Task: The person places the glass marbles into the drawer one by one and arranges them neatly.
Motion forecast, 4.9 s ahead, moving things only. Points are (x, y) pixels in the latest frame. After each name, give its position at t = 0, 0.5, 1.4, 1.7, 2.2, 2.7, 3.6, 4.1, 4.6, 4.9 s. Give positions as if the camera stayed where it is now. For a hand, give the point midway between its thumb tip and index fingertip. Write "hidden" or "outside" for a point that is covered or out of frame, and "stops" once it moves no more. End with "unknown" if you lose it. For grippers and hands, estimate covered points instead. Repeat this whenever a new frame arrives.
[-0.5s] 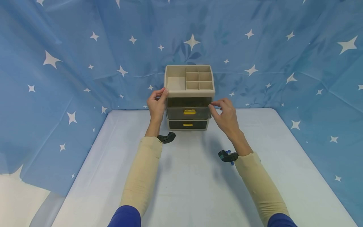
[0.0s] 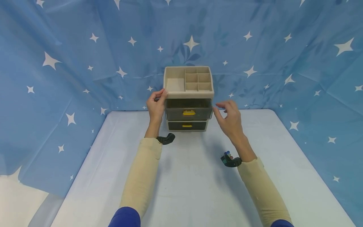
right hand: (218, 107) (223, 111) (230, 122) (232, 126) (234, 132) (235, 137) (236, 144) (236, 147) stops

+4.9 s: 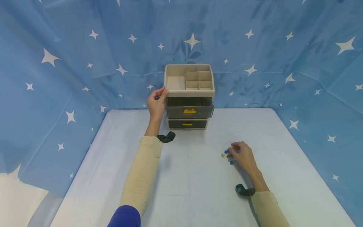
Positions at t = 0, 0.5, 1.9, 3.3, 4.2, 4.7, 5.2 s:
light blue glass marble: (229, 150) (228, 150) (229, 150) (226, 134) (218, 118) (216, 109) (212, 104)
right hand: (234, 148) (233, 148) (234, 149) (231, 133) (223, 118) (220, 110) (216, 105)

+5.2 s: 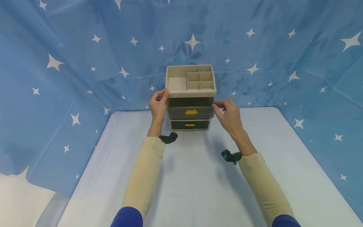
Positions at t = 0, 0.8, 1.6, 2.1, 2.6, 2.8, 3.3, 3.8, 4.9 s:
right hand: (218, 105) (216, 105) (216, 106) (218, 108) (220, 111) (222, 112) (225, 116) (230, 122) (236, 132)

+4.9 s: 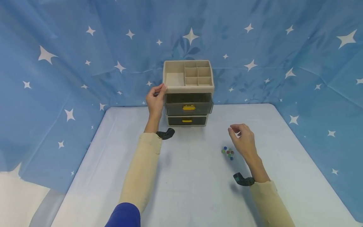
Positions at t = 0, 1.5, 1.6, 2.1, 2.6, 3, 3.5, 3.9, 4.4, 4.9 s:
right hand: (234, 129) (234, 140) (235, 140) (235, 143) (236, 146) (236, 148) (235, 149) stops

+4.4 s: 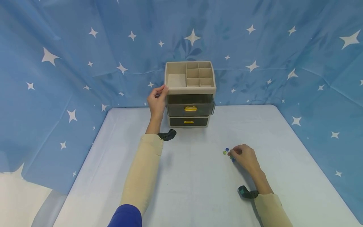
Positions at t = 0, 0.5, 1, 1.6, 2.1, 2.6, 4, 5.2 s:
pale amber glass marble: (231, 151) (231, 151) (232, 150) (232, 148) (231, 145) (228, 142) (220, 136) (217, 120)
right hand: (236, 152) (236, 152) (236, 151) (237, 148) (236, 145) (232, 143) (225, 135) (222, 119)

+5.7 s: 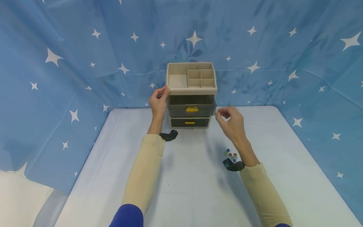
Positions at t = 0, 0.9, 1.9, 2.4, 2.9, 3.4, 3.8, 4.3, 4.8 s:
pale amber glass marble: (216, 113) (212, 103) (212, 102) hidden hidden hidden hidden hidden hidden
right hand: (221, 112) (216, 102) (216, 102) (216, 103) (216, 103) (217, 103) (220, 104) (224, 109) (227, 116)

